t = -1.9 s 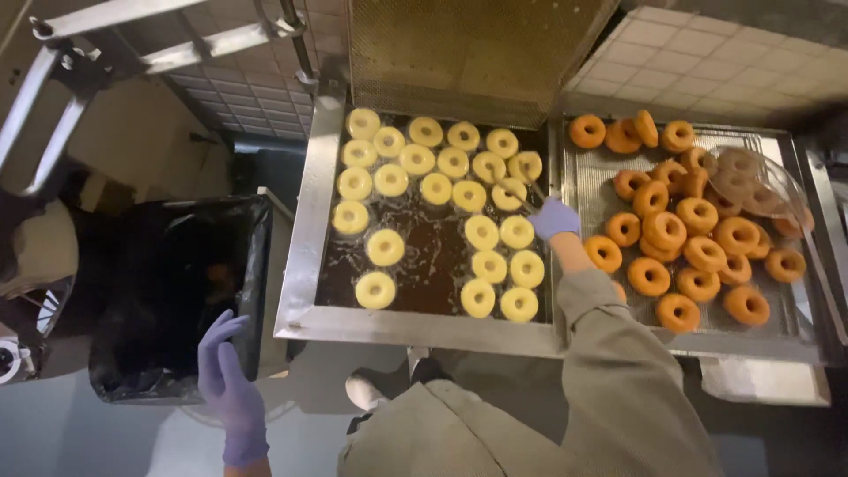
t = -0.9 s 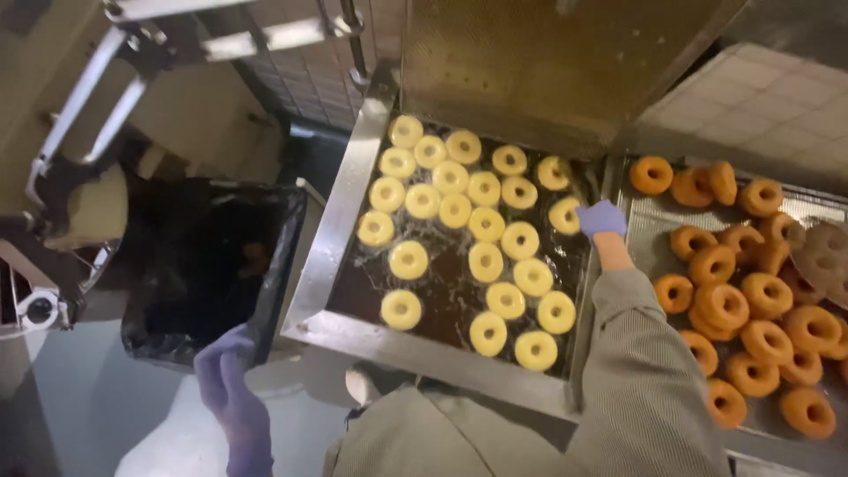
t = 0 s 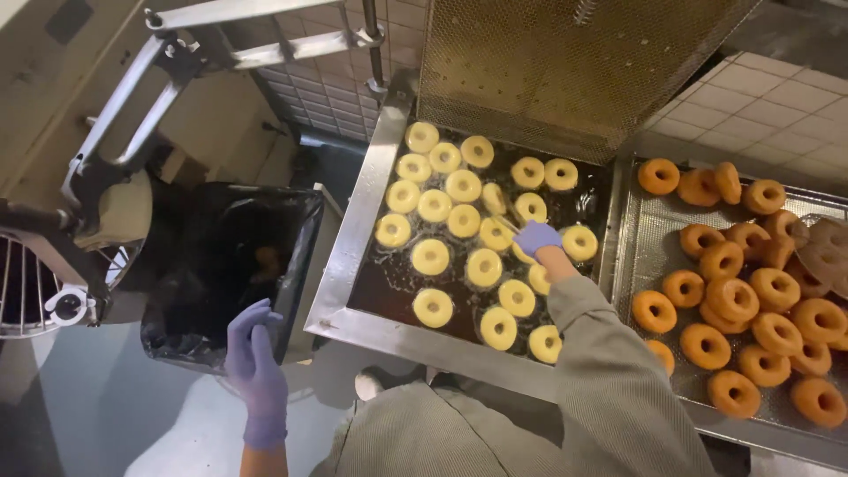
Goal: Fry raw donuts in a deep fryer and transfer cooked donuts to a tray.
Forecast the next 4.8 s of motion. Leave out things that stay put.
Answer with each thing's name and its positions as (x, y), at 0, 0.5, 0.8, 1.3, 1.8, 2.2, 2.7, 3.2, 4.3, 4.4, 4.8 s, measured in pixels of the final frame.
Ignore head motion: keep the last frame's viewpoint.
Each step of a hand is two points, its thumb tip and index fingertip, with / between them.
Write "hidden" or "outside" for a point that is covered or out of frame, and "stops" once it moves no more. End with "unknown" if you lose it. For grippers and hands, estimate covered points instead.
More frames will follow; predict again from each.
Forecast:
metal tongs: (505, 216) (485, 211) (503, 173) (496, 150) (467, 175) (475, 188) (459, 170) (453, 195) (456, 275) (461, 275) (502, 278)
pale raw donut: (477, 151) (477, 151) (477, 151) (480, 148) (508, 174) stops
pale raw donut: (445, 158) (445, 158) (445, 158) (445, 158) (445, 157) (451, 161) (450, 192) stops
left hand: (258, 329)/(265, 315) (253, 334)/(258, 316) (241, 343)/(241, 324) (247, 340)/(245, 335) (257, 350)/(260, 344) (248, 367)/(250, 361) (248, 370)/(251, 362) (240, 371)/(243, 361) (224, 345)/(228, 337) (242, 334)/(247, 327) (266, 314)/(273, 306)
right hand: (517, 235)/(532, 228) (493, 224)/(502, 210) (510, 202)/(522, 189) (498, 174)/(516, 165) (481, 192)/(497, 187) (484, 185)/(491, 177) (470, 169)/(477, 158) (473, 194)/(480, 187) (464, 305)/(483, 280) (465, 303)/(483, 287) (499, 307)/(525, 288)

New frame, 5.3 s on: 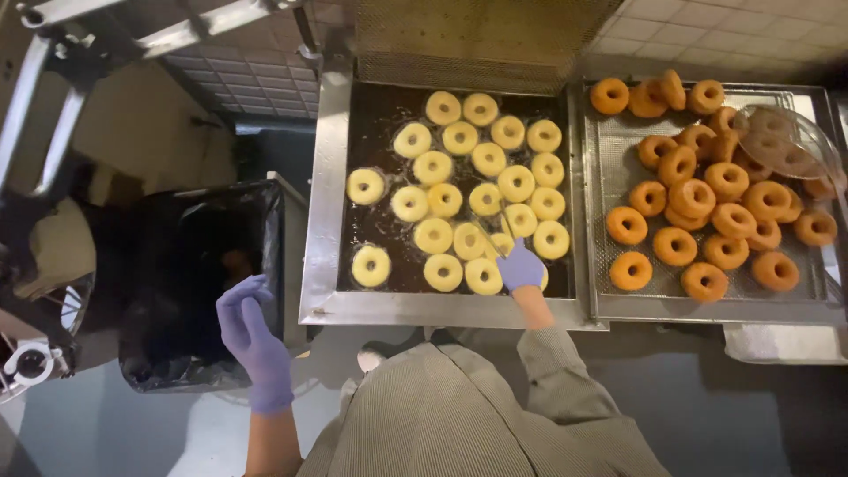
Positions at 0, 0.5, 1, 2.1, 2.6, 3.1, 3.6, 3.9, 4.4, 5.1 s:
metal tongs: (493, 231) (547, 235) (540, 249) (538, 221) (546, 264) (555, 298) (556, 274) (505, 259) (467, 237) (442, 191)
pale raw donut: hidden (531, 250) (531, 250) (531, 250) (531, 250) (531, 250) (531, 250) (495, 234) (488, 233) hidden
pale raw donut: hidden (477, 231) (477, 231) (477, 231) (477, 231) (477, 231) (477, 231) (477, 231) (477, 231) (426, 172)
pale raw donut: (551, 240) (551, 240) (551, 240) (551, 240) (544, 244) (492, 203) stops
pale raw donut: (547, 203) (547, 203) (547, 203) (522, 200) (518, 183) stops
left hand: (248, 300)/(255, 289) (252, 285)/(261, 275) (258, 280)/(266, 268) (256, 282)/(264, 268) (289, 265)/(297, 253) (302, 264)/(310, 253) (312, 269)/(319, 266) (298, 283)/(306, 282) (261, 306)/(267, 303) (202, 350)/(211, 340)
right hand: (497, 259)/(518, 240) (536, 254)/(567, 247) (543, 272)/(560, 263) (543, 249)/(545, 255) (551, 291)/(566, 293) (561, 325)/(581, 320) (555, 305)/(578, 286) (511, 289)/(525, 267) (477, 265)/(491, 238) (458, 217)/(472, 214)

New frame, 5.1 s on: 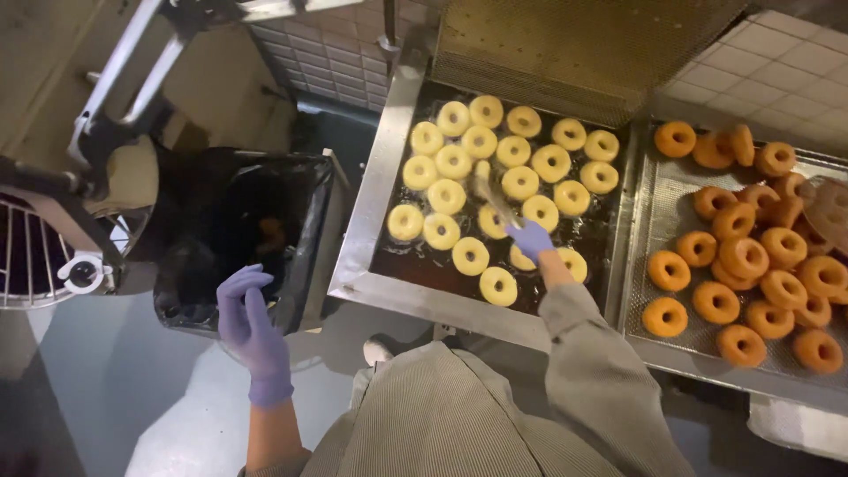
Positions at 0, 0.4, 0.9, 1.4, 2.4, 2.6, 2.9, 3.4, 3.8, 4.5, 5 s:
metal tongs: (494, 199) (453, 218) (463, 250) (450, 259) (486, 286) (481, 292) (519, 308) (532, 294) (519, 302) (589, 321) (846, 408)
perforated metal fryer lid: (563, 50) (563, 50) (563, 50) (563, 50) (563, 50) (563, 50) (563, 50) (563, 50) (563, 50) outside outside
pale raw donut: (498, 285) (498, 285) (498, 285) (498, 285) (498, 285) (498, 285) (498, 285) (529, 280) (520, 276) (592, 262) (592, 262)
pale raw donut: (441, 231) (441, 231) (443, 240) (439, 248) (429, 224) stops
left hand: (254, 289)/(263, 282) (233, 304)/(246, 291) (230, 304)/(242, 292) (245, 301)/(258, 291) (249, 297)/(262, 283) (264, 294)/(277, 280) (310, 296)/(321, 283) (423, 314)/(432, 299) (488, 266)/(497, 254) outside outside
right hand: (504, 228)/(518, 228) (462, 242)/(478, 218) (477, 278)/(487, 256) (468, 299)/(479, 275) (482, 321)/(508, 302) (482, 330)/(500, 315) (522, 345)/(542, 329) (550, 331)/(562, 315) (535, 334)/(548, 328) (604, 363)/(624, 355) (839, 429)/outside

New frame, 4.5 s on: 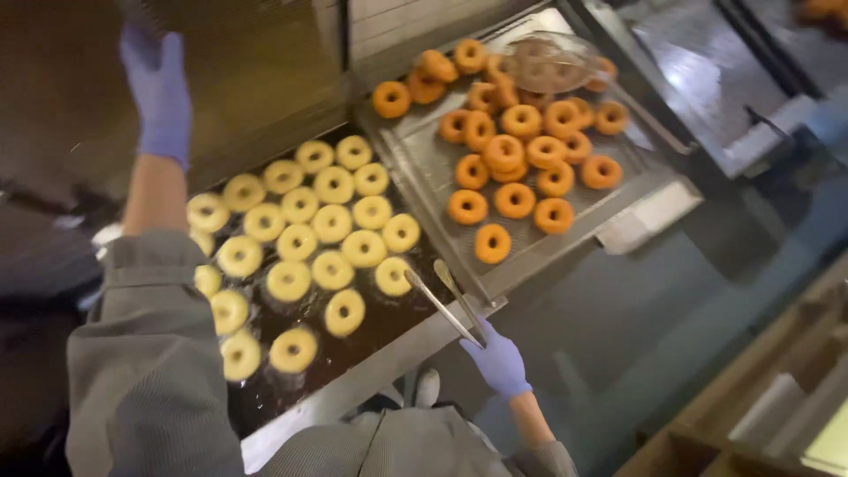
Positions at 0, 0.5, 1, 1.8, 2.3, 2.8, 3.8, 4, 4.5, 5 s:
metal tongs: (448, 302) (653, 196) (621, 174) (598, 161) stops
perforated metal fryer lid: (186, 86) (217, 60) (229, 229) (253, 261) stops
left hand: (172, 39)/(131, 16) (185, 59)/(179, 59) (302, 384)/(304, 401) (372, 385)/(362, 397) (477, 360)/(467, 358) (557, 329)/(546, 332) outside outside outside outside
right hand: (466, 342)/(480, 315) (651, 224)/(673, 222) (640, 199)/(661, 190) (655, 448)/(648, 458) (668, 417)/(659, 417) (699, 294)/(688, 293) (693, 309)/(683, 312) (715, 376)/(703, 377) (710, 456)/(698, 452) (721, 454)/(703, 456)

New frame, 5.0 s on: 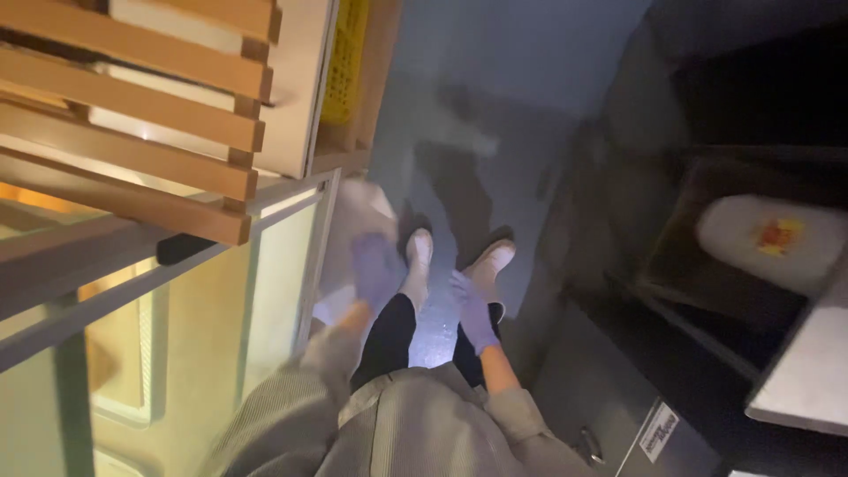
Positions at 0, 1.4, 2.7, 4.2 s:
white paper sheet: (355, 245) (650, 335) (801, 407) (695, 138)
rectangular metal tray: (808, 364) (808, 364) (750, 383) (652, 131)
left hand: (382, 262)/(377, 250) (644, 296)/(624, 270) (736, 338)/(729, 303) (523, 27)/(494, 36)
right hand: (454, 293)/(453, 274) (730, 383)/(719, 377) outside outside

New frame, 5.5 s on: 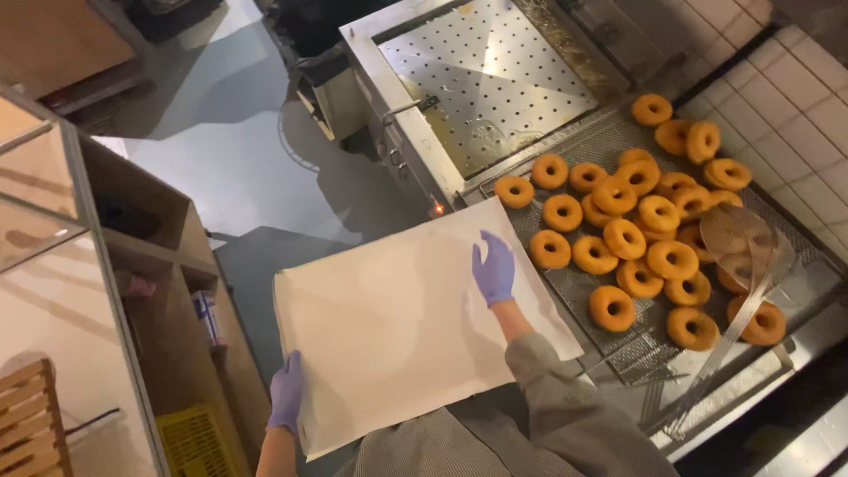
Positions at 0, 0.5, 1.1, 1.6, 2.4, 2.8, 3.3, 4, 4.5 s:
metal tongs: (623, 364) (623, 364) (628, 381) (619, 372) (583, 339) (597, 342) (519, 272) (527, 222) (513, 302)
white paper sheet: (417, 325) (401, 315) (394, 313) (391, 310) (394, 311) (397, 315) (402, 319) (400, 321) (398, 327)
rectangular metal tray: (417, 329) (400, 319) (392, 316) (389, 314) (392, 314) (395, 319) (401, 323) (400, 324) (398, 329)
golden fried donut: (611, 309) (611, 309) (611, 309) (611, 309) (611, 309) (605, 291) (487, 217) stops
golden fried donut: (514, 191) (514, 191) (514, 191) (514, 191) (514, 191) (514, 191) (514, 191) (517, 177) (501, 245)
left hand: (297, 351)/(298, 361) (285, 337)/(285, 351) (285, 327)/(288, 344) (281, 325)/(290, 338) (280, 326)/(283, 332) (283, 329)/(286, 348) (286, 328)/(288, 344) stops
right hand: (474, 247)/(482, 231) (566, 357)/(610, 358) (592, 416)/(637, 423) (606, 400)/(585, 391) (584, 366)/(564, 360) (593, 372)/(575, 366) (527, 301)/(519, 300) (536, 245)/(524, 250) (527, 334)/(514, 336)

